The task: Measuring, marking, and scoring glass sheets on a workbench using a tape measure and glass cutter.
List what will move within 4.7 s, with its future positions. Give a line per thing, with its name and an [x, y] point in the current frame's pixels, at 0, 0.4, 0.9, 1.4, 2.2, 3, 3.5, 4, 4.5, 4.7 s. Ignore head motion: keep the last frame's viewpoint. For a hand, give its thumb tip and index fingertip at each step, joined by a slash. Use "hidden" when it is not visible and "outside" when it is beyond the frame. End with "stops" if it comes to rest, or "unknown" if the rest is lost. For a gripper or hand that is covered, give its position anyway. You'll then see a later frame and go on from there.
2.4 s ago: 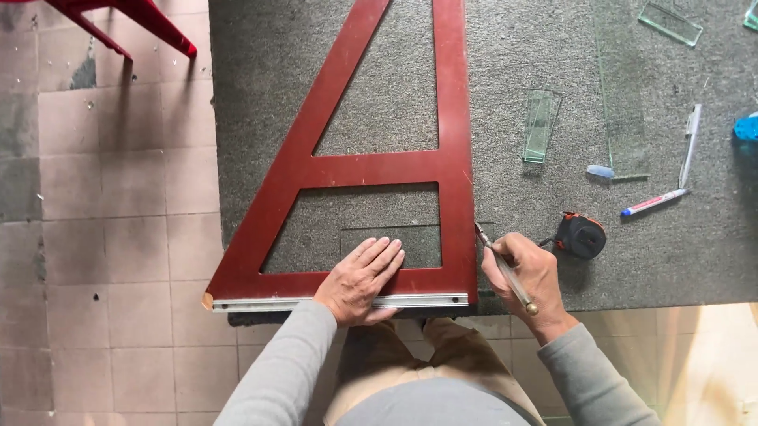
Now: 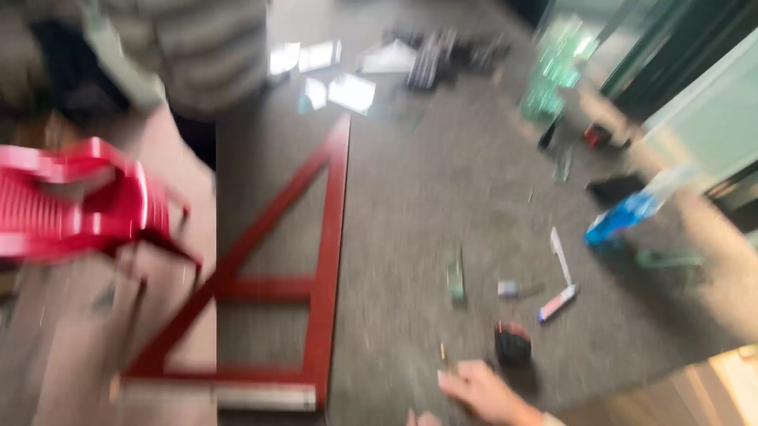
glass cutter with brass ball end: [445, 361] [485, 389] [492, 374] [487, 358] [490, 282] [590, 278] stops
black and orange tape measure: [512, 343] [512, 343] [512, 343] [512, 343] [512, 343] [476, 363] outside [363, 418] outside outside
white marker with blue end and red label: [557, 303] [557, 303] [557, 303] [557, 303] [557, 303] [560, 316] [484, 349] [492, 377] [476, 407] [469, 413]
rectangular clear glass sheet: [397, 385] [402, 392] [406, 379] [410, 373] [411, 383] [424, 380] stops
narrow glass strip: hidden hidden hidden [460, 342] [459, 270] stops
left hand: [412, 381]/[438, 398] [433, 382]/[456, 412] [443, 363]/[468, 392] [442, 359]/[468, 387] [476, 384]/[490, 415] [483, 369]/[473, 343] outside/[350, 422] [379, 416]/[357, 411] outside/[440, 423] outside
right hand: [438, 379]/[466, 393] [453, 382]/[477, 394] [463, 375]/[478, 393] [464, 370]/[474, 386] [472, 279]/[482, 306] [573, 317]/[577, 315] [483, 372]/[467, 353] [476, 398]/[476, 366] [458, 424]/[457, 414] outside/[453, 422]

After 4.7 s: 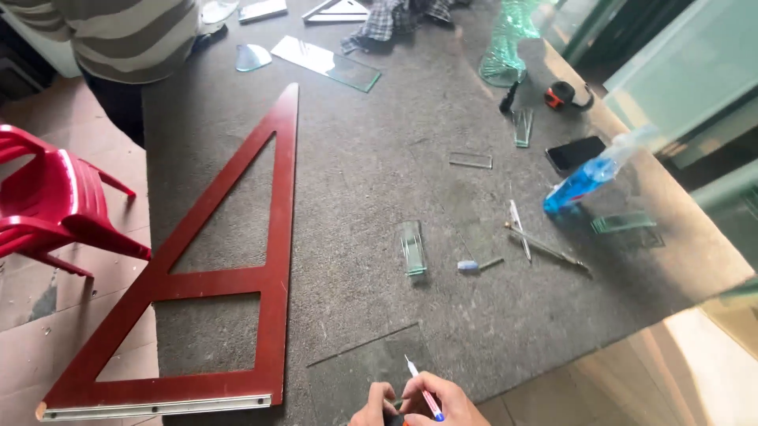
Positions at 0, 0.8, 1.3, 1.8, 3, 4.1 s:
black and orange tape measure: [397, 413] [328, 370] [329, 370] [329, 372] [336, 396] [342, 418]
white marker with blue end and red label: [424, 389] [489, 342] [449, 356] [436, 357] [482, 397] [458, 408]
left hand: [410, 417]/[391, 405] [344, 366]/[329, 367] [343, 365]/[329, 365] [342, 368]/[328, 367] [352, 392]/[338, 389] [357, 412]/[343, 410]
right hand: [404, 418]/[407, 401] [477, 332]/[470, 317] [425, 347]/[430, 345] [418, 347]/[421, 346] [458, 382]/[460, 379] [438, 393]/[438, 392]

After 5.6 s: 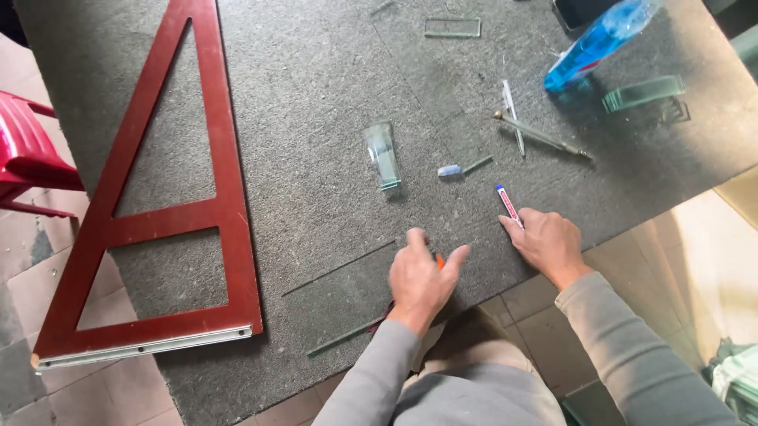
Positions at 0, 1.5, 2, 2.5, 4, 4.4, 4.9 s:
large red triangular set square: [163, 221] [281, 247] [284, 235] [281, 234] [274, 236] stops
glass cutter with brass ball end: [542, 136] [438, 284] [429, 306] [427, 309] [433, 333] [397, 305] [383, 285]
black and orange tape measure: [434, 258] [474, 253] stops
left hand: [465, 246]/[426, 242] [345, 367]/[328, 327] [357, 346]/[342, 307] stops
right hand: [508, 219]/[528, 234] [433, 290]/[431, 289] [417, 319]/[415, 322] [414, 316]/[411, 322] [427, 318]/[427, 310] [404, 281]/[408, 282] [393, 262]/[403, 266]

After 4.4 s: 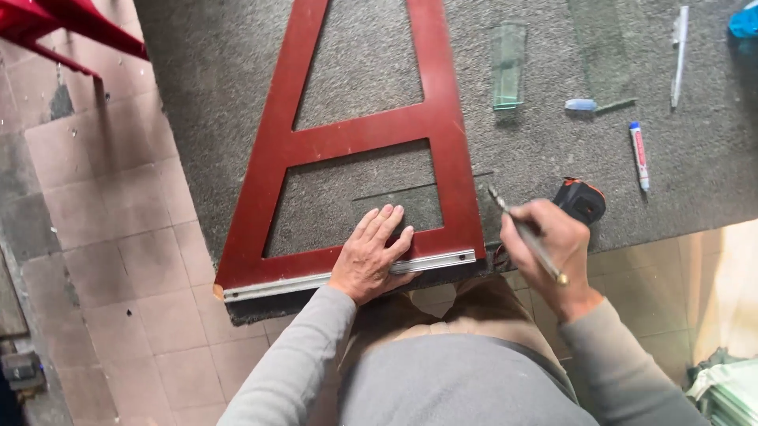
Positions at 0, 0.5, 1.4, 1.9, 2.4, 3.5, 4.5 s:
large red triangular set square: [359, 134] [357, 132] [359, 143] [238, 116] [220, 104] stops
glass cutter with brass ball end: [528, 238] [512, 215] [556, 275] [493, 207] [509, 206] [515, 241] [586, 98]
rectangular clear glass sheet: [420, 215] [420, 215] [420, 215] [420, 215] [419, 233] [426, 218] [441, 213]
narrow glass strip: hidden hidden hidden hidden hidden [487, 199] [536, 73]
left hand: [418, 269]/[413, 232] [418, 268]/[413, 231] [407, 279]/[397, 232] [251, 238]/[260, 209] unknown
right hand: [504, 216]/[509, 219] [490, 194]/[500, 202] [540, 268]/[527, 262] [478, 215]/[493, 204] [474, 222]/[505, 234] [476, 234]/[486, 259] [586, 84]/[575, 112]

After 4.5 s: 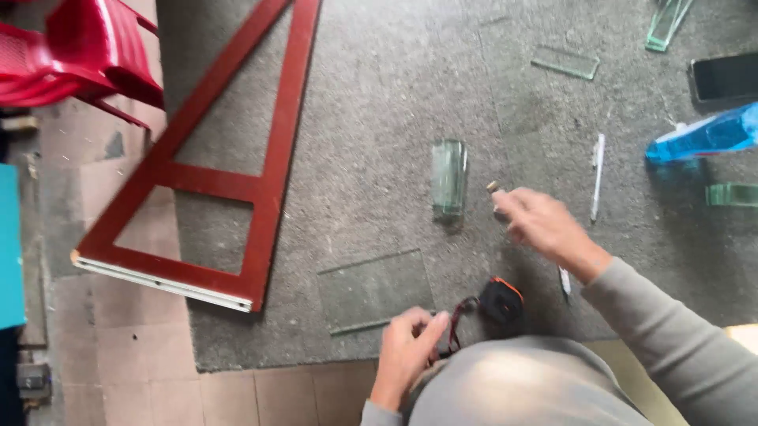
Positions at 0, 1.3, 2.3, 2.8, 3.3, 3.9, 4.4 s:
glass cutter with brass ball end: [507, 204] [564, 263] stops
black and orange tape measure: [501, 301] [403, 361] [330, 279] [331, 283] [331, 286] [329, 285] [340, 321]
white marker with blue end and red label: [564, 277] [432, 341] [460, 313] [424, 306] [418, 305] [418, 312] [454, 366]
left hand: [448, 313]/[437, 335] [410, 372]/[396, 339] [343, 282]/[329, 279] [344, 285]/[329, 281] [344, 286]/[328, 283] [343, 286]/[328, 282] [351, 317]/[339, 314]
right hand: [499, 195]/[499, 215] [413, 352]/[413, 344] [446, 287]/[446, 287] [416, 284]/[421, 282] [412, 281]/[418, 282] [419, 285]/[421, 283] [452, 329]/[455, 325]

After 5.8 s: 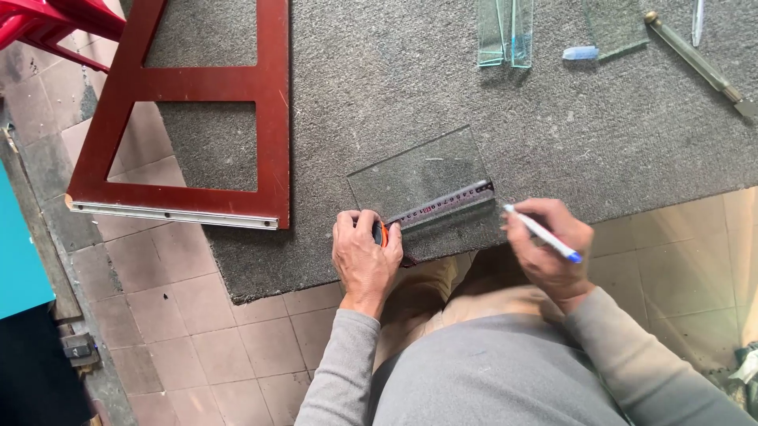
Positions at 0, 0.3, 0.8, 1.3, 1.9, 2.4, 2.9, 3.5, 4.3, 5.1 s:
large red triangular set square: [198, 84] [198, 84] [198, 84] [198, 84] [221, 90] [332, 112] [342, 90] [346, 88] [317, 89] [279, 104]
glass cutter with brass ball end: [701, 66] [701, 66] [701, 66] [627, 123] [557, 177] [525, 211] [517, 202] [514, 196] [561, 175] [472, 153]
black and orange tape measure: [380, 233] [452, 215] hidden hidden [592, 129] stops
white marker with blue end and red label: [542, 233] [659, 151] [651, 96] stops
left hand: [396, 227]/[379, 225] [491, 212]/[449, 210] [583, 148]/[546, 90] [223, 161]/[221, 133] [327, 253]/[315, 196] [414, 255]/[401, 203] [411, 239]/[401, 192] [410, 240]/[405, 172] [412, 238]/[404, 171] [416, 237]/[403, 170]
right hand: [512, 209]/[516, 206] [620, 158]/[630, 185] [658, 83]/[686, 68] [703, 80]/[712, 74] [539, 191]/[547, 171] [483, 223]/[478, 230] [475, 217]/[471, 216] [472, 214]/[471, 211] [517, 188]/[498, 200] [479, 147]/[479, 141]

